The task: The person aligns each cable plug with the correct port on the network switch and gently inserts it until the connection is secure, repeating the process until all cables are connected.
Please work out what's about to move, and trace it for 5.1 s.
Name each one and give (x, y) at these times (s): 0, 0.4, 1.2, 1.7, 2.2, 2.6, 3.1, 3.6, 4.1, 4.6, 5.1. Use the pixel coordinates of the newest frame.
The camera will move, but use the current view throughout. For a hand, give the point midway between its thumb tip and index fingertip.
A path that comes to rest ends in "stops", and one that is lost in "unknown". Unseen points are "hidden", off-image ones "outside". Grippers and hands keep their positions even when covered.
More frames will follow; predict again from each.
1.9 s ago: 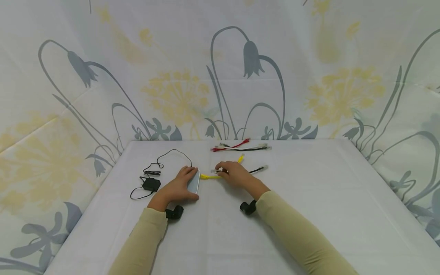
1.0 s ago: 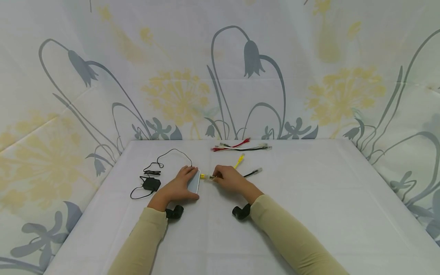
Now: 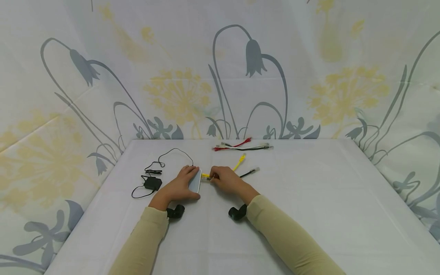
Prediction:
black ethernet cable: (243, 176) (242, 176) (240, 174) (239, 174) (238, 174) (238, 173) (238, 173) (240, 172) (228, 179) stops
right hand: (212, 179) (211, 179) (210, 179) (210, 179) (209, 179) (209, 179) (209, 179) (211, 179) (217, 178) (216, 173) (218, 164)

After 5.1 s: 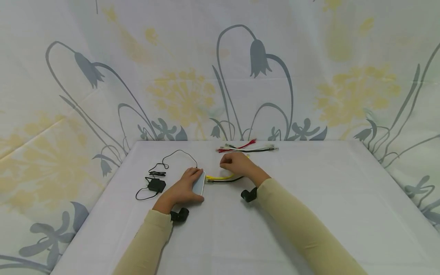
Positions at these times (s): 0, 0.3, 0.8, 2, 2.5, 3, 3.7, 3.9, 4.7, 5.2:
white ethernet cable: (247, 149) (247, 149) (247, 149) (251, 148) (257, 147) (262, 147) (269, 151) (273, 155) (274, 161) (272, 165)
right hand: (222, 166) (223, 160) (226, 153) (230, 156) (234, 149) (240, 143) (240, 138) (242, 140) (242, 152) (242, 158)

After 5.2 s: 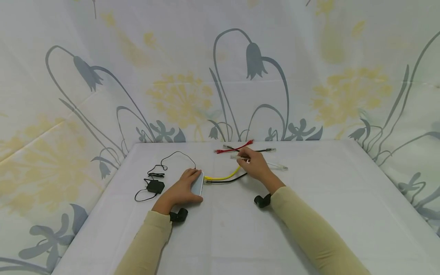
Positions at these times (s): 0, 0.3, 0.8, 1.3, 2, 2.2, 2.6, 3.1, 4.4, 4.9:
white ethernet cable: (269, 163) (266, 165) (263, 169) (259, 171) (255, 176) (252, 178) (249, 179) (246, 179) (242, 180) (242, 181)
right hand: (239, 158) (237, 161) (233, 167) (230, 173) (224, 180) (222, 182) (219, 184) (216, 185) stops

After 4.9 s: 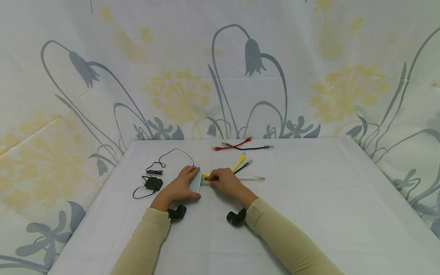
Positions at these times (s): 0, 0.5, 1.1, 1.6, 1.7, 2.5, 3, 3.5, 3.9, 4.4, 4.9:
white ethernet cable: (241, 179) (239, 179) (239, 178) (238, 178) (238, 178) (239, 181) (252, 189) (257, 190) (223, 177) stops
right hand: (211, 182) (211, 182) (210, 182) (210, 182) (210, 182) (210, 182) (211, 182) (215, 182) (219, 181) (221, 177) (221, 167)

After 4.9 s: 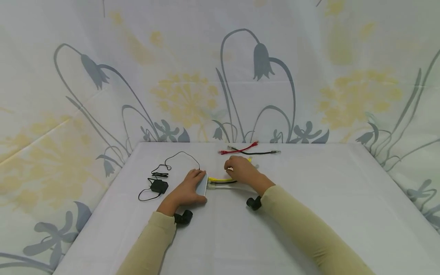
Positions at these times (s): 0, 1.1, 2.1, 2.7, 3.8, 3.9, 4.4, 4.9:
red ethernet cable: (241, 150) (244, 148) (247, 150) (248, 149) (257, 155) (259, 157) (266, 169) (273, 174)
right hand: (227, 171) (226, 155) (228, 155) (229, 157) (232, 163) (233, 164) (237, 171) (243, 177)

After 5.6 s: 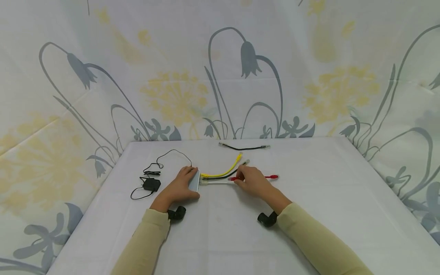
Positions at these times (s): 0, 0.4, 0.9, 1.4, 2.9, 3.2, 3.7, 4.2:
red ethernet cable: (265, 177) (268, 182) (267, 189) (263, 192) (253, 193) (251, 194) (251, 196) (261, 201)
right hand: (238, 180) (239, 185) (235, 191) (229, 193) (219, 187) (216, 187) (215, 190) (222, 196)

